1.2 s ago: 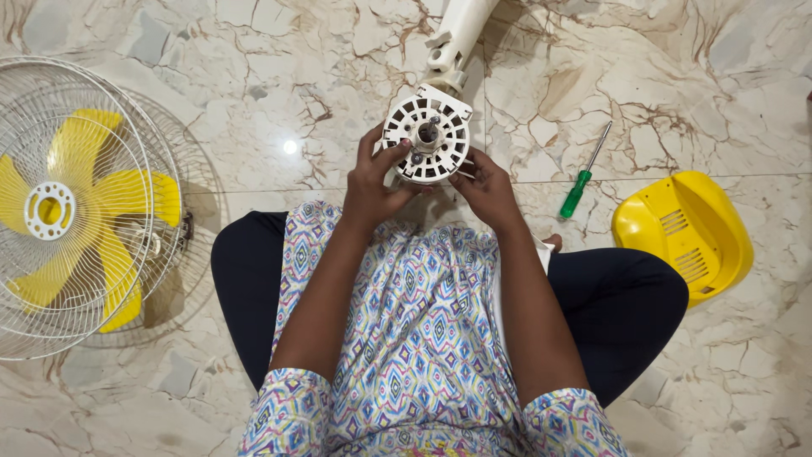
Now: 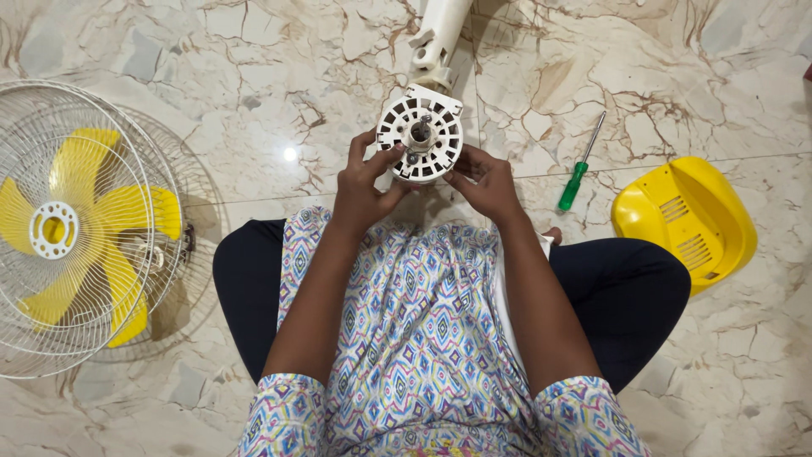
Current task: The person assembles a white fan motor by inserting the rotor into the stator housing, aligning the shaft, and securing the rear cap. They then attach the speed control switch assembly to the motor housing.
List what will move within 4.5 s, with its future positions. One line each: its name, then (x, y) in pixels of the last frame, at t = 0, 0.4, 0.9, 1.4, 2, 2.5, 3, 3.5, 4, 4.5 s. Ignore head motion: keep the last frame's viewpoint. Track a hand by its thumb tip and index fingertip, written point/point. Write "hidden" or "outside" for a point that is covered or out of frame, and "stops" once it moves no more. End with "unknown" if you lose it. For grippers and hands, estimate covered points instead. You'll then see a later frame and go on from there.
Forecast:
right hand: (443, 172)/(448, 139) (445, 171)/(454, 120) (412, 184)/(449, 85) (427, 187)/(442, 99) (434, 182)/(440, 107) (432, 180)/(441, 113) (438, 182)/(445, 113) (435, 179)/(445, 112) (434, 187)/(446, 110) (408, 190)/(446, 106)

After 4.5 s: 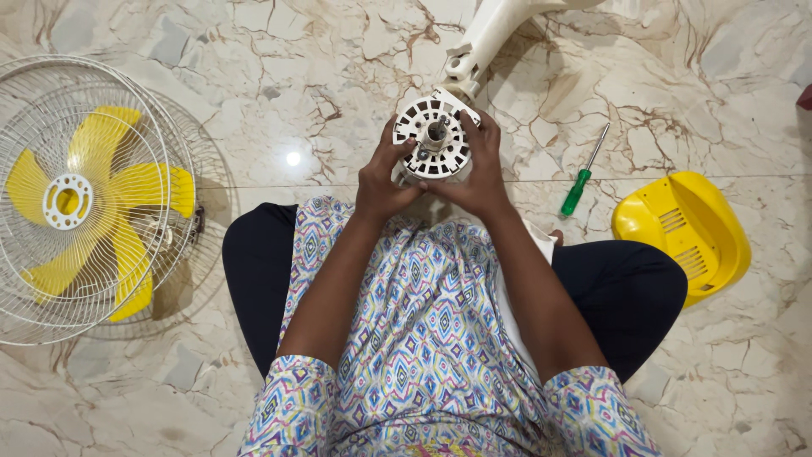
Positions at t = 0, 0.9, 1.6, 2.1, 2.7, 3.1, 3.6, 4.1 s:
left hand: (429, 181)/(412, 140) (410, 178)/(413, 145) (410, 179)/(414, 143) (413, 177)/(413, 134) (418, 193)/(395, 121) (419, 184)/(397, 121) (418, 183)/(408, 125) (416, 186)/(406, 124)
right hand: (419, 184)/(460, 105) (418, 180)/(462, 112) (419, 181)/(457, 117) (417, 177)/(456, 117) (418, 181)/(461, 90) (414, 183)/(446, 91) (424, 189)/(448, 104) (413, 182)/(454, 96)

